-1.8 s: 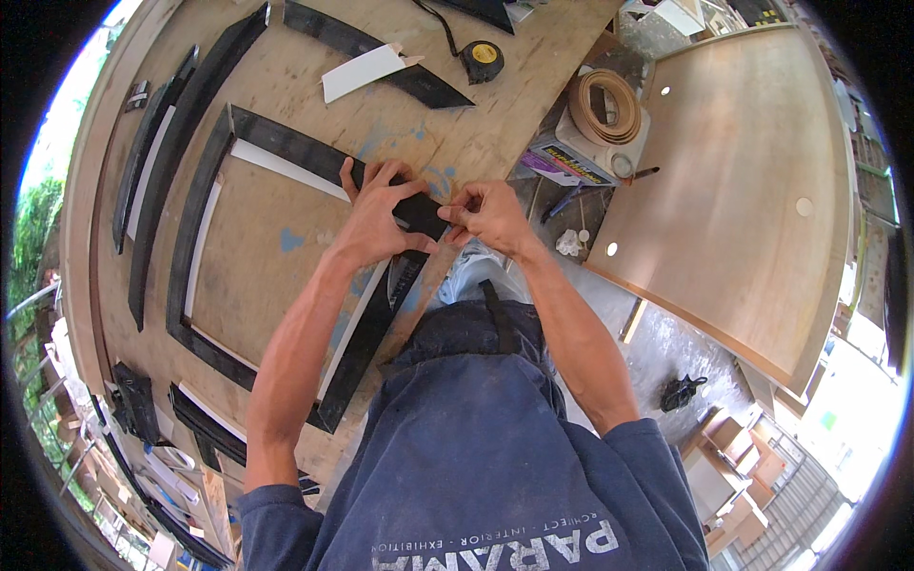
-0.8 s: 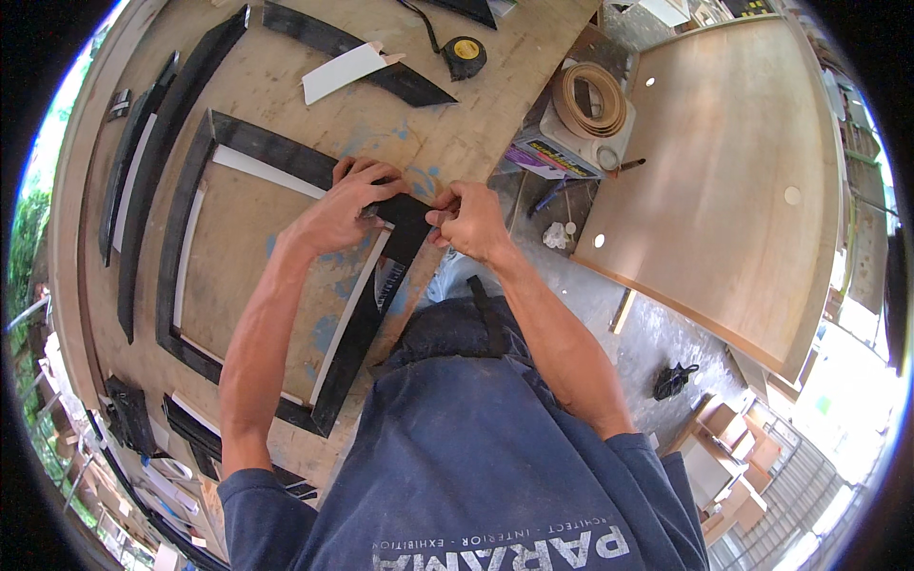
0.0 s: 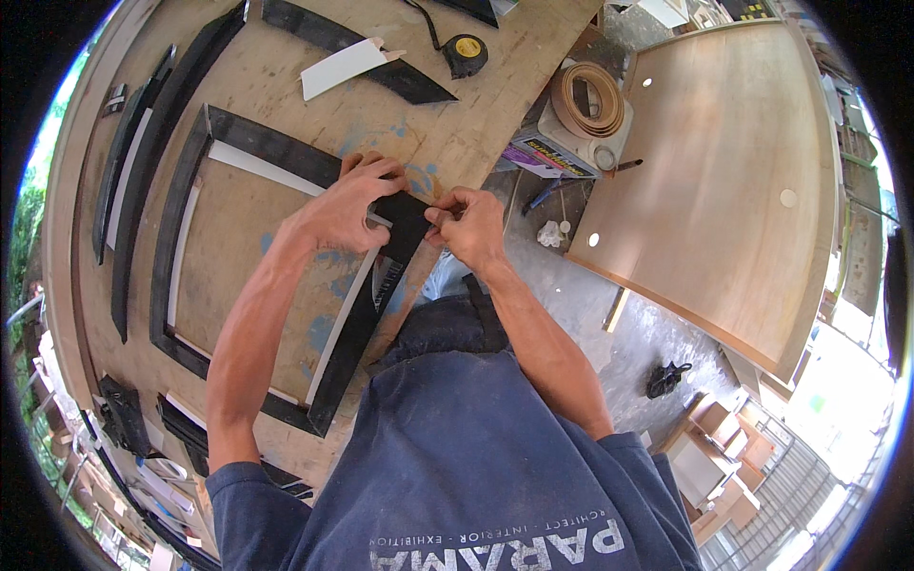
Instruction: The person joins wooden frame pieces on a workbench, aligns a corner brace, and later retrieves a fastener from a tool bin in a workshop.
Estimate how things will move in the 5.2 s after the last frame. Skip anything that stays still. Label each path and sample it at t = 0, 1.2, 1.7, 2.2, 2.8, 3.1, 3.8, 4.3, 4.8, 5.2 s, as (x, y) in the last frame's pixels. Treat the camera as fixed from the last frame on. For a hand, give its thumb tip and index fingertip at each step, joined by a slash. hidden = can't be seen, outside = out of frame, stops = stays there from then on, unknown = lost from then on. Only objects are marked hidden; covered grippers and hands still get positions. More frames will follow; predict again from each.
left hand: (386, 227)/(406, 191) (379, 225)/(400, 189) (378, 224)/(398, 191) (378, 224)/(400, 191) (379, 225)/(406, 173) (402, 238)/(408, 175) (429, 263)/(416, 219) (411, 281)/(401, 249) (422, 259)/(390, 233) (428, 261)/(397, 233)

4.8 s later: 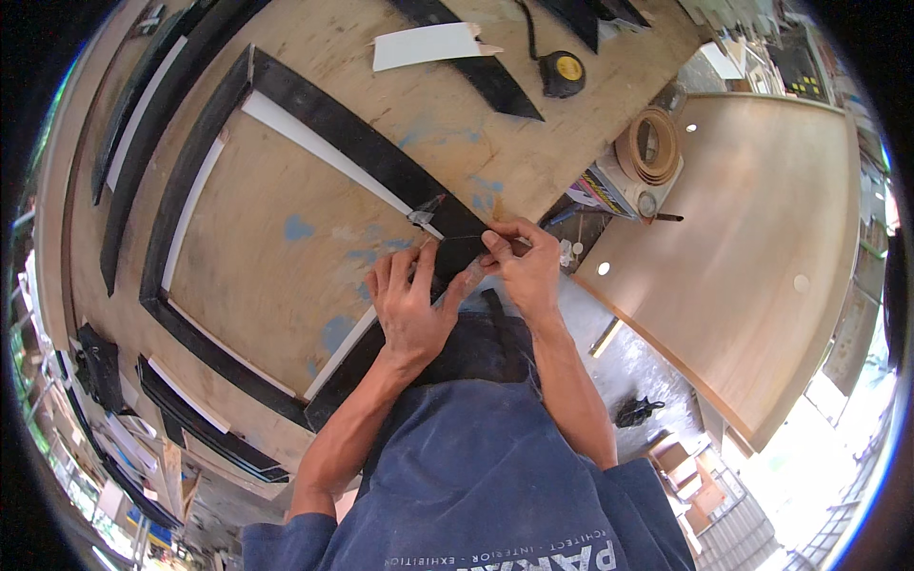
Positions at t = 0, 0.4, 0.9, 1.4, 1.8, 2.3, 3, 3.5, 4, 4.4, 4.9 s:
left hand: (462, 277)/(434, 244) (466, 280)/(441, 244) (463, 279)/(434, 240) (419, 226)/(410, 198) (394, 197)/(411, 184) (337, 163)/(355, 144) (424, 292)/(413, 268) (464, 273)/(438, 236) (459, 273)/(432, 236) (412, 219)/(422, 165) (388, 204)/(425, 171)

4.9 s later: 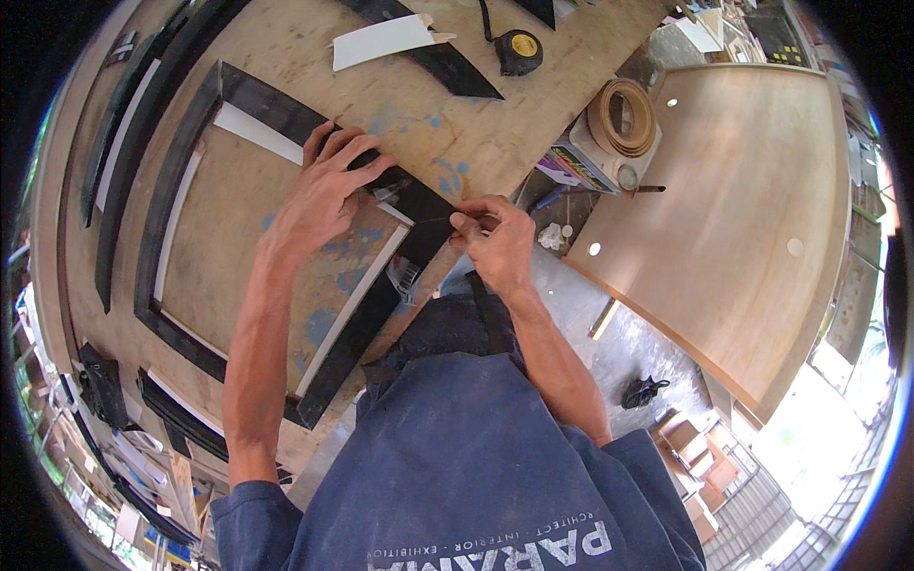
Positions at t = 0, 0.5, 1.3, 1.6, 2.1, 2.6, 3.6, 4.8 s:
left hand: (358, 197)/(391, 160) (359, 199)/(393, 160) (372, 201)/(395, 158) (398, 219)/(404, 157) outside outside (561, 284)/(550, 281) (502, 353)/(500, 349)
right hand: (457, 216)/(462, 212) (459, 216)/(463, 214) (451, 208)/(463, 205) (446, 208)/(458, 201) (526, 290)/(526, 292) (536, 379)/(531, 381) (539, 405)/(531, 406) (565, 383)/(562, 381)

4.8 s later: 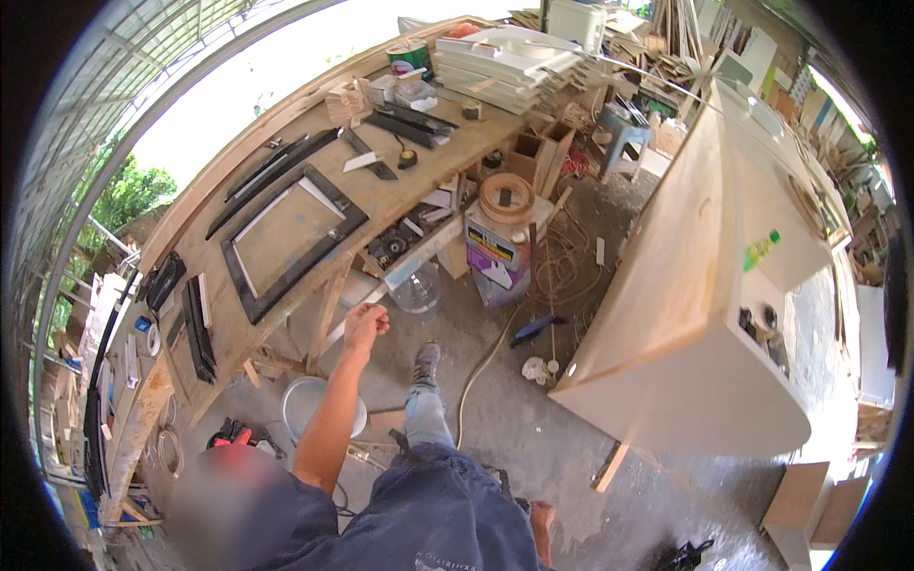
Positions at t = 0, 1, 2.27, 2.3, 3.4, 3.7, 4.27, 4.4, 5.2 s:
L-shaped wooden corner brace: hidden (359, 107) (323, 195) (324, 196) (330, 198) (327, 193) (326, 199) stops
black mitered frame piece with white strip: (306, 267) (306, 267) (306, 267) (306, 267) (326, 264) (322, 268) stops
left hand: (381, 307)/(384, 311) (366, 136)/(356, 130) (325, 233)/(339, 219) (327, 234)/(341, 220) (340, 235)/(336, 229) (342, 235)/(337, 224) (341, 232)/(340, 223) (341, 235)/(339, 222) (334, 241)/(335, 218)
right hand: (531, 502)/(530, 502) (479, 402)/(480, 409) (390, 233)/(397, 227) (387, 234)/(394, 227) (368, 242)/(371, 225) stops

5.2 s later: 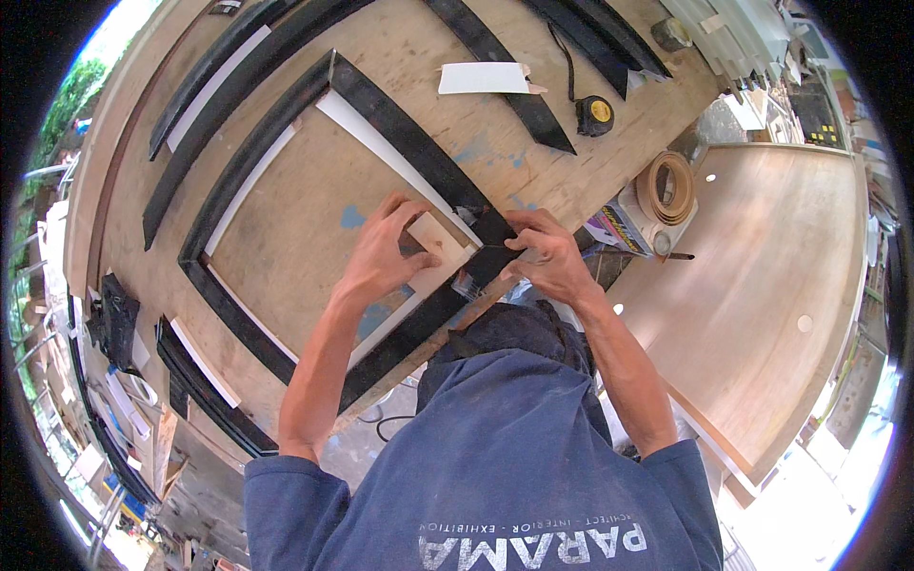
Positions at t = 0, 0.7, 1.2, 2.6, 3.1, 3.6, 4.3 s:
L-shaped wooden corner brace: (447, 247) (448, 245) (438, 253) (457, 242) (433, 255) (446, 253) (420, 195)
left hand: (435, 262)/(427, 205) (434, 244)/(438, 217) (424, 249)/(447, 216) (452, 216)/(447, 206) (435, 215)/(431, 206) (450, 217)/(445, 214) (433, 154)/(434, 145)

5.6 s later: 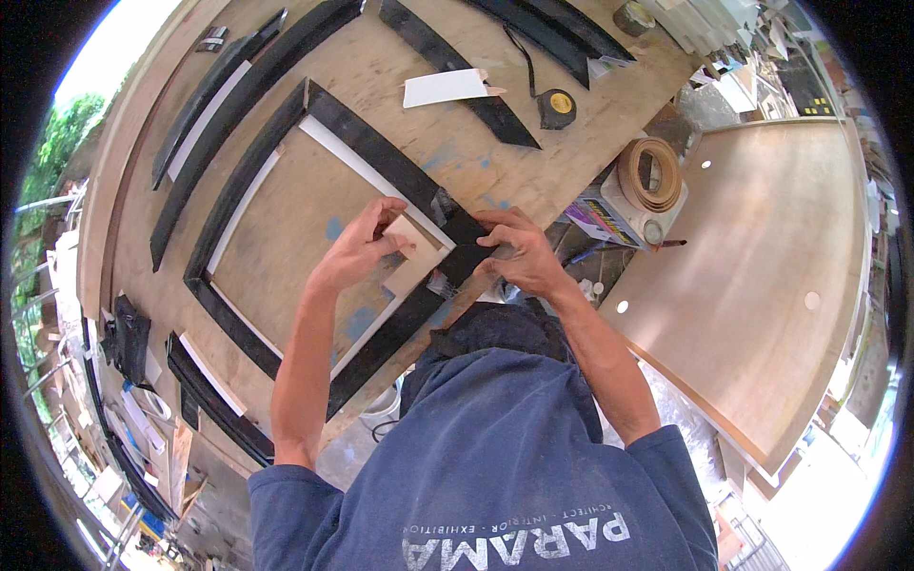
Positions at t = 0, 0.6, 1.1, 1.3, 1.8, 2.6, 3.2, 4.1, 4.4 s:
left hand: (404, 240)/(405, 210) (422, 250)/(407, 234) (457, 297)/(426, 254) (453, 300)/(428, 254) (449, 298)/(443, 269) (462, 289)/(465, 256) (461, 285)/(468, 246) stops
right hand: (483, 271)/(488, 246) (485, 268)/(488, 244) (488, 264)/(487, 244) (486, 266)/(483, 245) (493, 271)/(484, 248) (492, 270)/(484, 245) (492, 260)/(486, 247) (506, 249)/(497, 244) (500, 251)/(489, 230)

